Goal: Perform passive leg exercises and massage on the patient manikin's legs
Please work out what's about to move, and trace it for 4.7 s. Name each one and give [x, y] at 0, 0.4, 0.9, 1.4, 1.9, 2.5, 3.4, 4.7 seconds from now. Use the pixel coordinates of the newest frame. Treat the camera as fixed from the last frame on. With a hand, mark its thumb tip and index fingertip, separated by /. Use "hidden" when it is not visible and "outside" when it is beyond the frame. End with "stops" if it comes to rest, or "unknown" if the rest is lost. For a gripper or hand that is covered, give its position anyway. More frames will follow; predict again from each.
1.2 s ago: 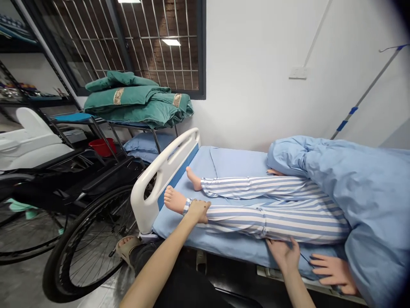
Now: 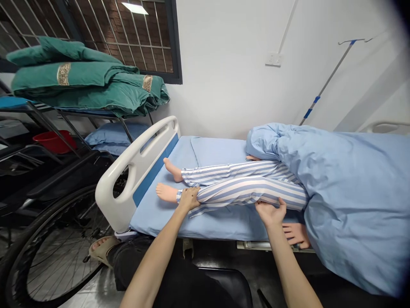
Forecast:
manikin's left leg in striped pajamas: [240, 190] [234, 201] [232, 205] [240, 192] [241, 195] [233, 204] [238, 193] [233, 205]
left hand: [198, 201]/[201, 190] [183, 204]/[190, 195] [183, 211]/[189, 203] [196, 204]/[199, 195] [199, 209]/[201, 200] [183, 207]/[188, 199] [192, 205]/[195, 194] [183, 210]/[187, 200]
right hand: [278, 198]/[270, 193] [259, 209]/[253, 204] [258, 211]/[254, 207] [280, 201]/[271, 194] [281, 202]/[273, 195] [256, 207]/[250, 204] [276, 200]/[267, 197] [256, 210]/[250, 206]

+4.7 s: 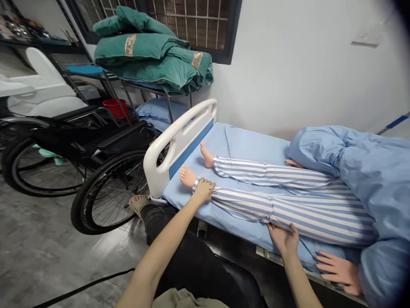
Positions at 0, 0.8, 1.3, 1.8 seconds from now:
left hand: [210, 195]/[215, 186] [204, 233]/[208, 225] [168, 208]/[166, 204] [174, 208]/[170, 208]
right hand: [291, 223]/[282, 214] [290, 229]/[292, 217] [289, 228]/[287, 214] [290, 225]/[283, 213]

